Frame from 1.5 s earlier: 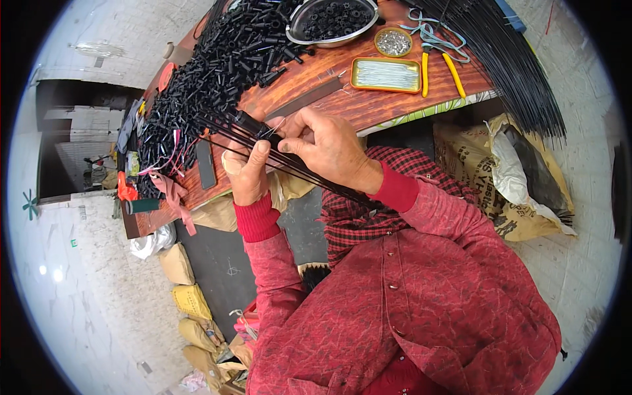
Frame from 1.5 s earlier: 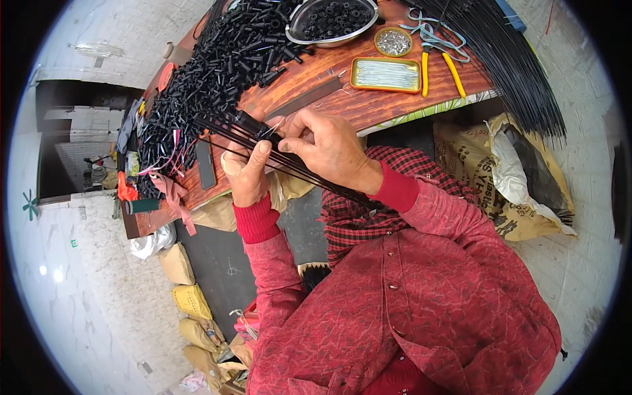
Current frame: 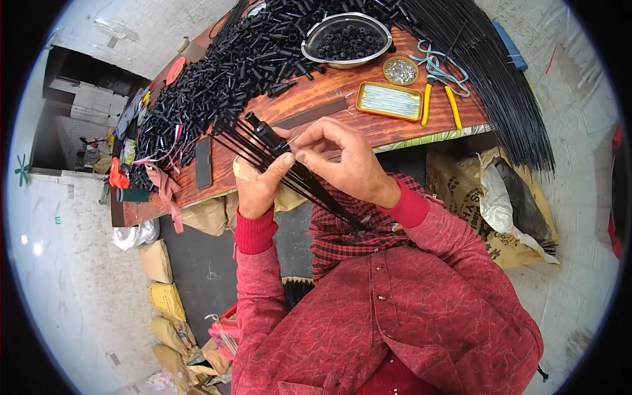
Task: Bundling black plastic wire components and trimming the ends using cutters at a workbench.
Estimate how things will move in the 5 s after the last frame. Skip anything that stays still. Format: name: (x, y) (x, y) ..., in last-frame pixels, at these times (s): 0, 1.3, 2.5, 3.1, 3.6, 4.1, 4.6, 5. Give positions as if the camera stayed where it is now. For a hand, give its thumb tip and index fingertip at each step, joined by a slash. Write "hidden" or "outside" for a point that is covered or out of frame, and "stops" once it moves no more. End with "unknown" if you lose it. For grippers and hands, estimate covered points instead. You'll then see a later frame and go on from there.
bundle of black umbrella ribs: (290, 172) (279, 178) (281, 180) (286, 182) (280, 189) (288, 182) (271, 185) (270, 188)
yellow-handled cutters: (438, 96) (438, 96) (438, 96) (439, 96) (440, 90) (455, 88) (373, 245) (354, 199)
light blue cord: (439, 68) (439, 68) (426, 46) (429, 50) stops
left hand: (294, 152)/(285, 134) (268, 165)/(256, 144) (270, 165)/(254, 142) (285, 167)/(280, 143) (272, 178)/(263, 149) (283, 169)/(277, 142) (263, 175)/(258, 145) (264, 180)/(258, 143)
right hand: (304, 155)/(303, 141) (432, 111)/(432, 106) (435, 48)/(433, 42) (431, 94)/(448, 91) (447, 82)/(454, 76) (470, 60)/(449, 63) (373, 226)/(363, 239) (357, 208)/(361, 220)

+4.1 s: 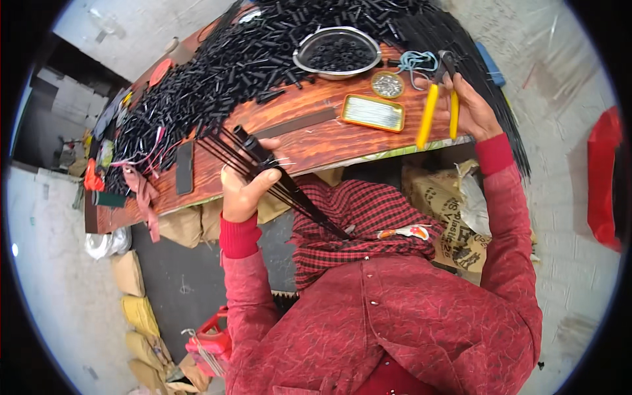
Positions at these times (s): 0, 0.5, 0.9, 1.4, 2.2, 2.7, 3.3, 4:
bundle of black umbrella ribs: (280, 186) (261, 189) (262, 192) (274, 192) (287, 188) (288, 186) (291, 180) (295, 182)
yellow-handled cutters: (442, 99) (367, 249) (348, 202) (331, 181) (343, 167) (322, 142) (305, 137) (325, 119)
left hand: (276, 172)/(270, 146) (255, 179)/(248, 149) (256, 182)/(249, 146) (272, 188)/(270, 150) (285, 173)/(282, 148) (282, 170)/(278, 144) (290, 157)/(282, 134) (298, 165)/(286, 131)
right hand: (456, 74)/(436, 76) (364, 230)/(353, 244) (349, 212)/(351, 225) (329, 180)/(338, 204) (346, 179)/(346, 190) (332, 162)/(316, 154) (304, 162)/(307, 144) (321, 147)/(316, 140)

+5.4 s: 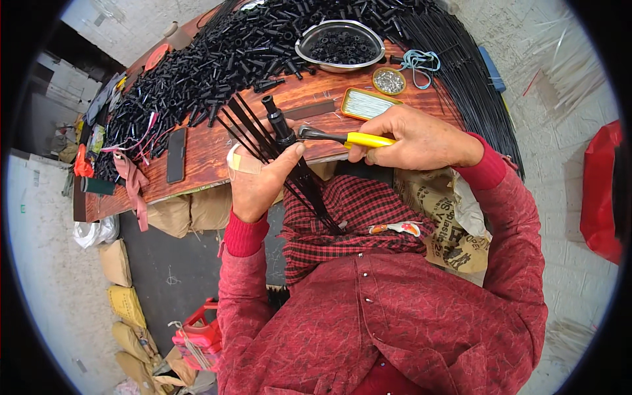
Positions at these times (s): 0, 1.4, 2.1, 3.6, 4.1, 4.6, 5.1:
bundle of black umbrella ribs: (297, 172) (282, 174) (293, 171) (291, 173) (286, 179) stops
yellow-handled cutters: (352, 139) (341, 147) (313, 121) (343, 135) (347, 149) (344, 163) (344, 158)
left hand: (300, 146)/(291, 127) (284, 149)/(277, 131) (297, 148)/(280, 126) (292, 149)/(288, 131) (294, 159)/(290, 137) (289, 168)/(288, 141) (291, 165)/(289, 143)
right hand: (374, 158)/(357, 157) (344, 161)/(345, 149) (311, 149)/(305, 142) (358, 151)/(345, 132) (339, 156)/(368, 172) (332, 152)/(359, 188) (335, 153)/(353, 180)

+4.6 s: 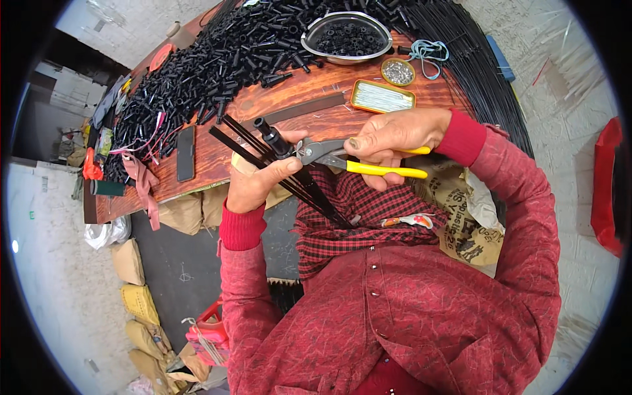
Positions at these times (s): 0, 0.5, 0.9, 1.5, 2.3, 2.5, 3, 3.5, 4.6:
yellow-handled cutters: (355, 157) (356, 152) (351, 145) (349, 129) (353, 156) (348, 158) (353, 134) (341, 148) (349, 151)
left hand: (300, 163)/(298, 136) (302, 161)/(299, 138) (301, 155)/(300, 132) (301, 148)/(299, 124) (297, 164)/(295, 137) (293, 162)/(289, 133) (292, 163)/(286, 124) (295, 161)/(287, 122) (298, 164)/(296, 134)
right hand: (343, 147)/(372, 182) (346, 147)/(365, 174) (369, 173)/(367, 136) (373, 150)/(375, 120) (364, 154)/(382, 190) (355, 166)/(369, 184) (364, 152)/(361, 163) (366, 162)/(344, 148) (366, 154)/(374, 163)

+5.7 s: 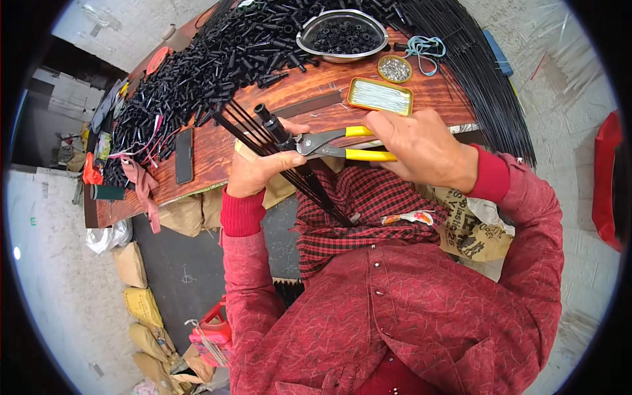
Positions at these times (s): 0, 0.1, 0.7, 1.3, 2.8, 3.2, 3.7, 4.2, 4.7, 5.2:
bundle of black umbrella ribs: (297, 171) (298, 174) (296, 173) (295, 171) (289, 174) (291, 172) (293, 172) (289, 167) (282, 168) (287, 159)
yellow-handled cutters: (350, 143) (353, 155) (352, 155) (356, 158) (339, 154) (341, 154) (341, 154) (321, 156) (352, 137) (397, 64)
left hand: (305, 159)/(301, 131) (305, 163)/(302, 133) (301, 168)/(303, 137) (296, 165)/(298, 126) (290, 165)/(283, 131) (290, 161)/(283, 128) (293, 158)/(284, 129) (288, 147)/(279, 124) (274, 143)/(272, 121) (279, 139)/(274, 121)
right hand: (368, 171)/(371, 139) (378, 186)/(371, 182) (365, 168)/(358, 177) (368, 172)/(370, 180) (352, 168)/(358, 184) (354, 169)/(359, 184) (356, 171)/(362, 180) (335, 173)/(340, 171) (364, 152)/(363, 159) (404, 71)/(403, 66)

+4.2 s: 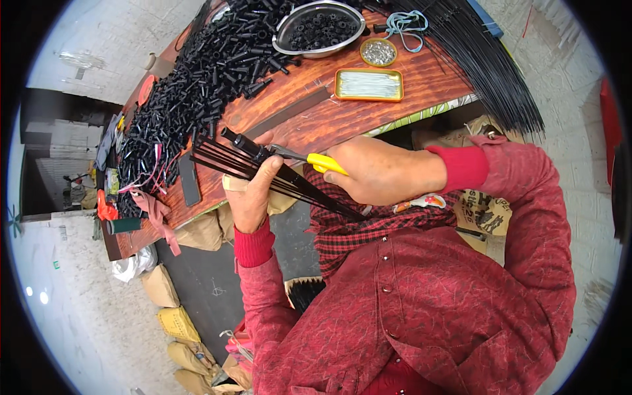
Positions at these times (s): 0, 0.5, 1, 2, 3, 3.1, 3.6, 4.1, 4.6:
bundle of black umbrella ribs: (283, 178) (277, 180) (279, 171) (280, 165) (299, 161) stops
yellow-handled cutters: (314, 161) (341, 136) (381, 46) (378, 46) (317, 94) (316, 96) (316, 97) (320, 99) (306, 98)
left hand: (278, 158)/(266, 136) (263, 158)/(259, 135) (266, 153)/(260, 134) (269, 146)/(263, 131) (296, 143)/(288, 121) stops
right hand: (330, 177)/(337, 173) (356, 150)/(357, 156) (389, 53)/(387, 48) (387, 50)/(384, 43) (296, 113)/(296, 126) (296, 113)/(295, 127) (295, 116)/(296, 132) (299, 120)/(301, 124) (291, 121)/(293, 123)

